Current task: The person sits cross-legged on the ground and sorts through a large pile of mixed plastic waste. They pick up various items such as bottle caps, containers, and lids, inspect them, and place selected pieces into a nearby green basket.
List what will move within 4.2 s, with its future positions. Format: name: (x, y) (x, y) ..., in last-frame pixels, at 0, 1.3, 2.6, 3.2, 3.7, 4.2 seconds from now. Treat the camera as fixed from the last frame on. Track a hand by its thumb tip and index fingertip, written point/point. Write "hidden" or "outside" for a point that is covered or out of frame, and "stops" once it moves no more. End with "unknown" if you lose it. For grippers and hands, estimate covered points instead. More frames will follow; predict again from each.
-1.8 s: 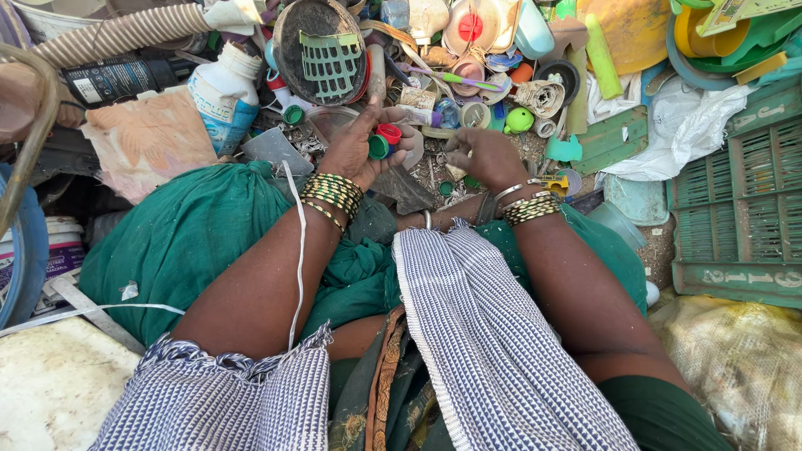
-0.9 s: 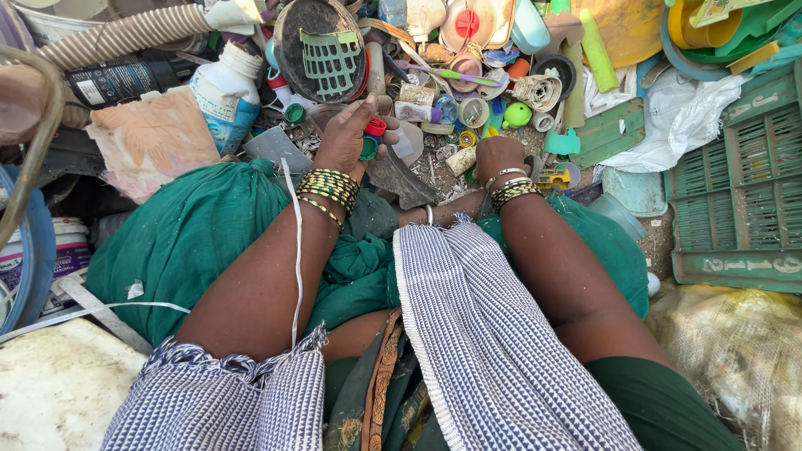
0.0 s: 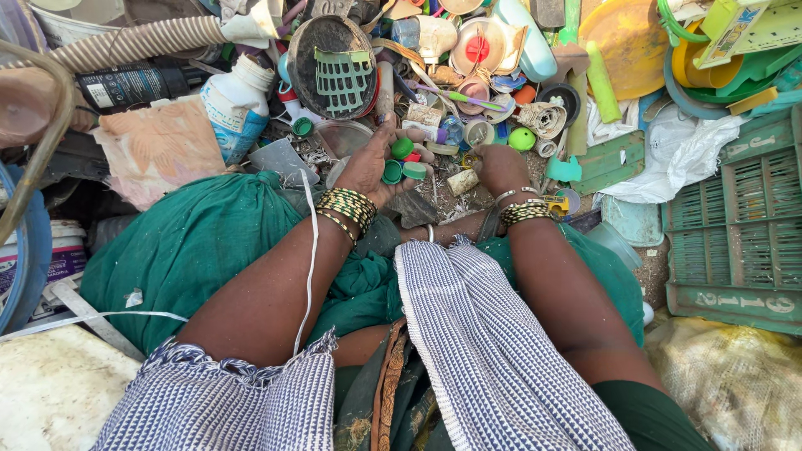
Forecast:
handful of green, red and yellow bottle caps: (402, 162) (386, 140) (404, 141) (310, 72) (325, 78) (504, 179)
left hand: (385, 116)/(417, 138) (367, 97)/(397, 110) (387, 98)/(413, 111) (262, 31)/(298, 21) (277, 46)/(314, 34) (529, 196)/(525, 134)
right hand: (476, 162)/(469, 149) (474, 130)/(471, 130) (492, 172)/(507, 160) (508, 97)/(502, 106) (404, 110)/(398, 107) (527, 139)/(486, 120)

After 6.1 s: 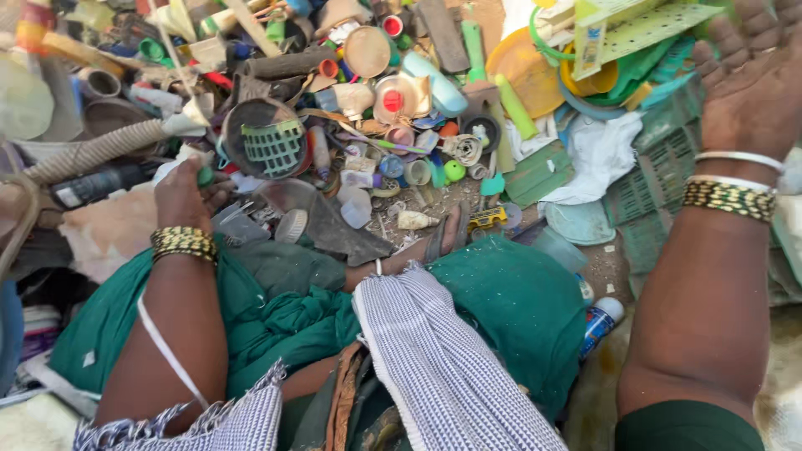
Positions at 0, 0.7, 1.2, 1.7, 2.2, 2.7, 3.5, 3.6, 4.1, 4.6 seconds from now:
round black lid with green mesh piece: (264, 139) (268, 144) (421, 157) (431, 166) stops
dusty red lid: hidden hidden (248, 160) (248, 160) (218, 140) (224, 136) (245, 146) (244, 146) (213, 151) (234, 138)
slim translucent bottle with orange cap: (320, 150) (320, 150) (320, 150) (320, 150) (346, 149) (376, 147) outside outside hidden hidden
clear lid with red knob: (395, 100) (395, 100) (395, 100) (388, 107) (377, 105) stops
left hand: (185, 167)/(198, 172) (218, 164)/(203, 159) (190, 147)/(191, 126) (263, 168)/(256, 137) (214, 148)/(211, 138) (215, 146)/(210, 132) (221, 152)/(216, 141) (218, 153)/(213, 142) (190, 156)/(184, 146) (217, 143)/(194, 120)
right hand: (702, 19)/(676, 15) (279, 146)/(297, 113) (417, 137)/(415, 118) (382, 103)/(377, 71) (311, 152)/(286, 144) (369, 130)/(360, 130) outside outside outside (522, 100)/(522, 86)

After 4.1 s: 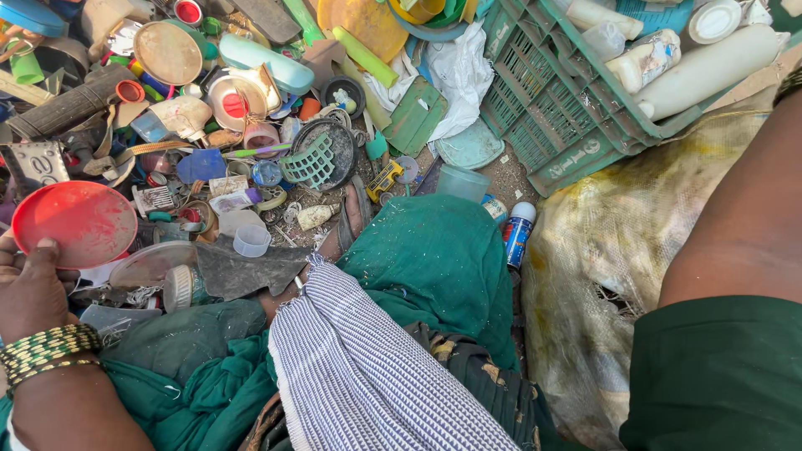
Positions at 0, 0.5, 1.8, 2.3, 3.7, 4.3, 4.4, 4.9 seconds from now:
dusty red lid: (75, 225) (99, 201) (23, 193) (10, 187) (205, 221) (176, 216) stops
round translucent lid: (153, 266) (153, 266) (153, 266) (205, 215) (214, 202) stops
left hand: (54, 239)/(41, 231) (82, 213)/(41, 197) (17, 216)/(13, 212) outside (181, 213)/(183, 205) (55, 188)/(104, 182) (62, 191)/(100, 189) (80, 195)/(104, 190)
right hand: (769, 41)/(776, 38) (390, 56)/(385, 42) (205, 228)/(189, 208) (220, 188)/(212, 178) (221, 92)/(228, 78) (174, 132)/(169, 134) (196, 127)/(191, 128) (235, 152)/(237, 139)

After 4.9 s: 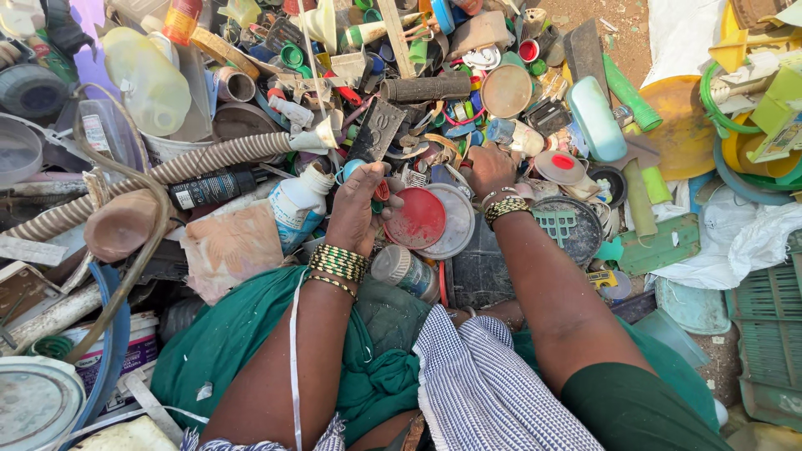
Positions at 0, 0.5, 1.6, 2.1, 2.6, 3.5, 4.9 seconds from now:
handful of brown, red and green bottle caps: (380, 197) (387, 191) (386, 190) (387, 193) (387, 194) (372, 191) (409, 210)
left hand: (374, 167)/(385, 168) (359, 161)/(392, 160) (370, 162)/(388, 167) (378, 166)/(392, 169) (379, 166)/(394, 168) (360, 165)/(375, 162) (379, 208)/(356, 141)
right hand: (463, 173)/(472, 163) (479, 144)/(470, 120) (476, 168)/(465, 138) (475, 159)/(474, 139) (480, 149)/(481, 139) (474, 150)/(480, 142) (426, 174)/(396, 180)

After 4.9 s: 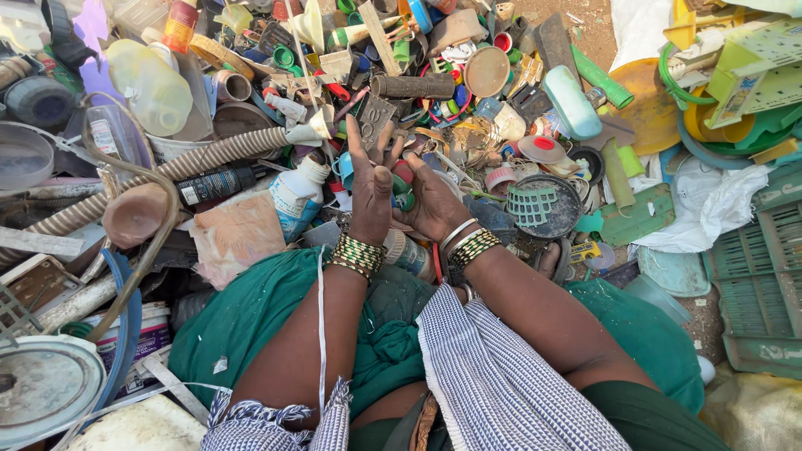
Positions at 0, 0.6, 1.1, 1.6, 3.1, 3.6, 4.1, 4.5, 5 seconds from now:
handful of brown, red and green bottle caps: (402, 185) (663, 280) outside hidden hidden hidden hidden hidden hidden
clear lid with red knob: (541, 148) (541, 148) (541, 148) (541, 148) (545, 144) (539, 129) (365, 148) stops
small pink and white cup: hidden hidden hidden hidden (504, 176) (504, 176) (462, 179) (418, 182) (438, 267)
left hand: (375, 175)/(351, 121) (407, 182)/(404, 172) (392, 213)/(388, 198) (404, 196)/(399, 166) (405, 159)/(404, 144) (401, 154)/(398, 137) (408, 153)/(407, 139) (380, 145)/(407, 144) (451, 226)/(444, 213)
right hand: (417, 154)/(390, 161) (724, 265)/(672, 257) outside outside (547, 145)/(551, 139) (547, 123)/(550, 123) (494, 178)/(502, 165) (506, 106)/(503, 103) (515, 164)/(519, 144)

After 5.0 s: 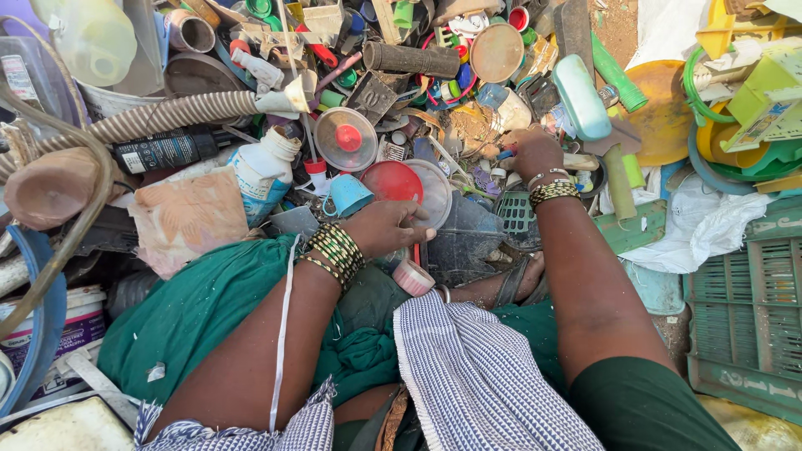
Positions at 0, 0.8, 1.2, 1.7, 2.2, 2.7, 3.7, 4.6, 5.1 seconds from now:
dusty red lid: (392, 187) (392, 187) (392, 187) (392, 187) (392, 187) (392, 187) (392, 187) (395, 164) (409, 167)
round translucent lid: (426, 195) (426, 195) (426, 195) (426, 195) (426, 195) (426, 195) (426, 195) (438, 142) (472, 138)
small blue cap: (506, 155) (435, 177) (448, 169) (410, 176) (372, 183) (398, 183) hidden hidden hidden
bright red-orange lid: hidden hidden hidden hidden hidden (507, 163) (428, 186) (354, 108) (356, 105)
dusty black plastic sheet: (465, 241) (465, 241) (465, 241) (465, 241) (465, 241) (502, 246) (523, 244) stops
left hand: (433, 237)/(426, 218) (429, 222)/(428, 168) (420, 206)/(412, 177) (418, 189)/(428, 179) (382, 149)/(382, 145) (411, 190)/(419, 169) (409, 197)/(418, 194) (347, 131)/(352, 122) (349, 129)/(355, 118)
right hand: (506, 163)/(513, 142) (445, 174)/(442, 173) (452, 165)/(447, 161) (423, 184)/(427, 174) (425, 266)/(415, 248) (519, 181)/(527, 191) (453, 194)/(447, 168) (412, 200)/(413, 192) (442, 200)/(451, 195)

